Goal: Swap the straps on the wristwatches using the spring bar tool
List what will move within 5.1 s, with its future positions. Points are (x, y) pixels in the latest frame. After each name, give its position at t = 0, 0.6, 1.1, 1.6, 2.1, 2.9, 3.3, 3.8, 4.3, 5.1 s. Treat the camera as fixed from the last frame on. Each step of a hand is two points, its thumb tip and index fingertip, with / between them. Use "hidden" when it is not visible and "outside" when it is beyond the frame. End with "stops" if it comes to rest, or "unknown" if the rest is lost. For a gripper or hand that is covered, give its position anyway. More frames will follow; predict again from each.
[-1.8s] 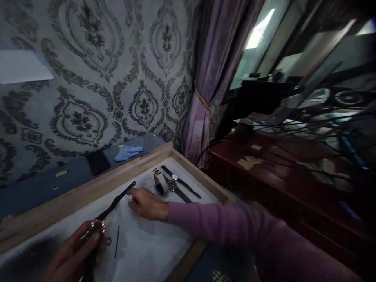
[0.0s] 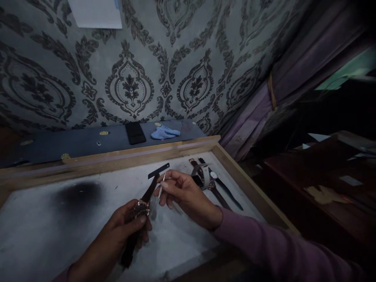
rose-gold wristwatch with dark dial: (141, 209) (141, 210) (141, 211) (136, 206) (139, 214) (137, 218) (136, 217) (134, 220) stops
thin silver spring bar tool: (162, 186) (159, 193) (156, 191) (153, 201) (154, 192) (157, 193) (154, 204) (154, 204) (154, 210) (150, 219)
long dark brown leather strap half: (150, 190) (151, 190) (150, 192) (144, 190) (149, 196) (156, 210) (156, 210) (158, 215) (156, 218) (155, 224)
left hand: (151, 214)/(149, 217) (153, 215)/(150, 214) (152, 218)/(149, 217) (147, 210)/(144, 215) (150, 223)/(144, 222) (147, 225)/(140, 231) (146, 225)/(146, 224) (144, 230)/(141, 231) (140, 230)/(133, 231) (139, 230)/(135, 233)
right hand: (161, 183)/(160, 183) (158, 181)/(161, 184) (155, 186)/(159, 187) (153, 202)/(159, 204) (155, 196)/(157, 203) (157, 197)/(162, 207) (156, 206)/(155, 213) (156, 205)/(152, 209) (156, 213)/(152, 221) (156, 219)/(151, 230)

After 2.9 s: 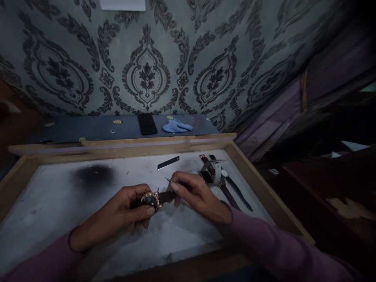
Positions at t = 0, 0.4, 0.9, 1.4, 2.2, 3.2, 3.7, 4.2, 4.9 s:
rose-gold wristwatch with dark dial: (150, 201) (149, 200) (147, 203) (144, 201) (144, 202) (138, 201) (138, 202) (140, 204) (143, 199)
thin silver spring bar tool: (170, 182) (166, 191) (166, 191) (165, 197) (161, 204) (159, 203) (159, 203) (159, 206) (162, 197)
long dark brown leather strap half: (168, 197) (167, 196) (169, 201) (167, 204) (166, 209) (163, 211) (163, 212) (163, 214) (165, 205)
left hand: (159, 209)/(152, 213) (158, 209)/(157, 208) (156, 212)/(152, 214) (152, 212)/(145, 212) (151, 212)/(146, 215) (151, 211)/(138, 212) (149, 214)/(137, 213) (153, 215)/(139, 215) (151, 211)/(141, 210)
right hand: (171, 184)/(174, 195) (168, 193)/(166, 199) (168, 192)/(163, 196) (168, 199)/(162, 206) (168, 204)/(161, 215) (165, 206)/(152, 209) (165, 208)/(150, 211) (165, 211)/(153, 218) (165, 199)/(155, 206)

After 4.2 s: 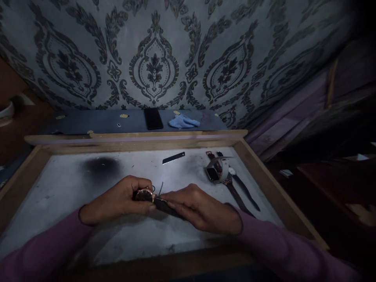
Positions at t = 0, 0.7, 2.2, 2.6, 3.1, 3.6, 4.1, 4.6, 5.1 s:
rose-gold wristwatch with dark dial: (145, 196) (148, 192) (143, 193) (143, 194) (143, 193) (143, 193) (143, 188) (138, 179) (137, 173)
thin silver spring bar tool: (164, 199) (167, 190) (165, 195) (164, 196) (164, 195) (165, 195) (164, 193) (165, 184) (156, 201)
long dark brown leather strap half: (167, 207) (170, 198) (166, 202) (166, 203) (166, 202) (165, 202) (166, 202) (168, 195) (160, 210)
left hand: (157, 207)/(144, 206) (156, 203)/(146, 201) (158, 204)/(148, 204) (157, 205)/(148, 205) (156, 204)/(148, 204) (157, 204)/(147, 203) (153, 194)/(146, 193) (150, 184)/(144, 186) (147, 180)/(143, 181)
right hand: (169, 205)/(158, 210) (170, 193)/(160, 199) (168, 199)/(154, 197) (168, 200)/(154, 200) (168, 200)/(155, 203) (164, 196)/(167, 210) (163, 195)/(170, 212) (167, 184)/(175, 201) (158, 203)/(161, 214)

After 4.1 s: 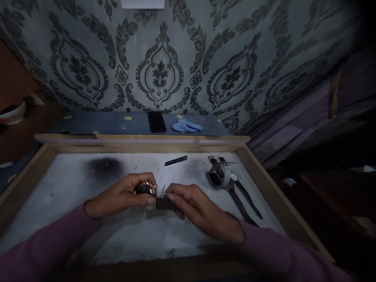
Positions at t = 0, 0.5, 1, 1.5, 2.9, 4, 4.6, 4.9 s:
rose-gold wristwatch with dark dial: (146, 189) (142, 179) (140, 173) (138, 174) (145, 182) (155, 193) (161, 182) (160, 190)
thin silver spring bar tool: (167, 195) (168, 186) (158, 203) hidden hidden (172, 197) hidden hidden
long dark brown leather strap half: (168, 204) (170, 197) (161, 213) (138, 251) (190, 200) hidden (179, 206) (179, 206)
left hand: (156, 195)/(149, 194) (154, 185)/(147, 187) (151, 181)/(146, 182) (148, 180)/(145, 181) (148, 188)/(150, 183) (154, 191)/(157, 194) (150, 179)/(156, 172) (153, 174)/(159, 183)
right hand: (165, 197)/(172, 213) (170, 186)/(177, 204) (160, 204)/(162, 215) (137, 244)/(135, 252) (172, 227)/(166, 230) (164, 181)/(166, 192) (167, 179)/(163, 189) (165, 187)/(162, 196)

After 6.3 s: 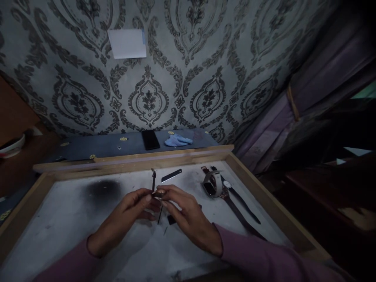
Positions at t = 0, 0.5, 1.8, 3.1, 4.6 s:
rose-gold wristwatch with dark dial: (158, 194) (157, 190) (151, 219) (148, 209) (146, 206)
thin silver spring bar tool: (160, 199) hidden (158, 208) (161, 201) (161, 204)
left hand: (154, 194)/(159, 197) (153, 196)/(156, 190) (157, 228)/(162, 197) (160, 213)/(155, 223) (155, 212)/(154, 215)
right hand: (163, 201)/(157, 204) (164, 196)/(160, 203) (156, 203)/(157, 212) (162, 202)/(159, 211) (164, 205)/(162, 216)

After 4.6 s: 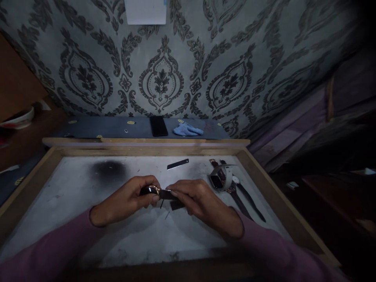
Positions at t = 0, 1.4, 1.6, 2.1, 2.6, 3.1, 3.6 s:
thin silver spring bar tool: (168, 190) (166, 194) (167, 194) (166, 199) (166, 195) stops
left hand: (162, 197)/(160, 200) (162, 203)/(158, 202) stops
right hand: (171, 192)/(167, 201) (169, 194)/(174, 209) (169, 196)/(177, 211) (172, 199)/(176, 214) (171, 197)/(179, 210) stops

